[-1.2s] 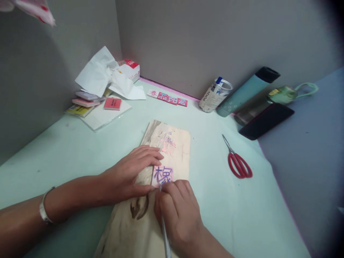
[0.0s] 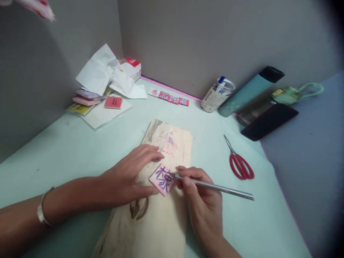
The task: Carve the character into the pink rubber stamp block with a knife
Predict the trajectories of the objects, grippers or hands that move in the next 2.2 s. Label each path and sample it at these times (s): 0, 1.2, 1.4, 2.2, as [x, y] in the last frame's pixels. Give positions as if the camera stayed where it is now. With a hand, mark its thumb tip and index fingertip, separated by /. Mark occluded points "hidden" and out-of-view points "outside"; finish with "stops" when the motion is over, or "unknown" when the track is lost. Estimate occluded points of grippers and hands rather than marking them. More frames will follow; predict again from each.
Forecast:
silver craft knife: [212, 186] [214, 216] [209, 211] [205, 201]
left hand: [158, 188]/[164, 160] [156, 189]/[168, 162] [154, 183]/[163, 161] [156, 183]/[160, 168]
right hand: [182, 175]/[178, 181] [183, 184]/[182, 189] [181, 184]/[181, 188] [180, 177]/[179, 185]

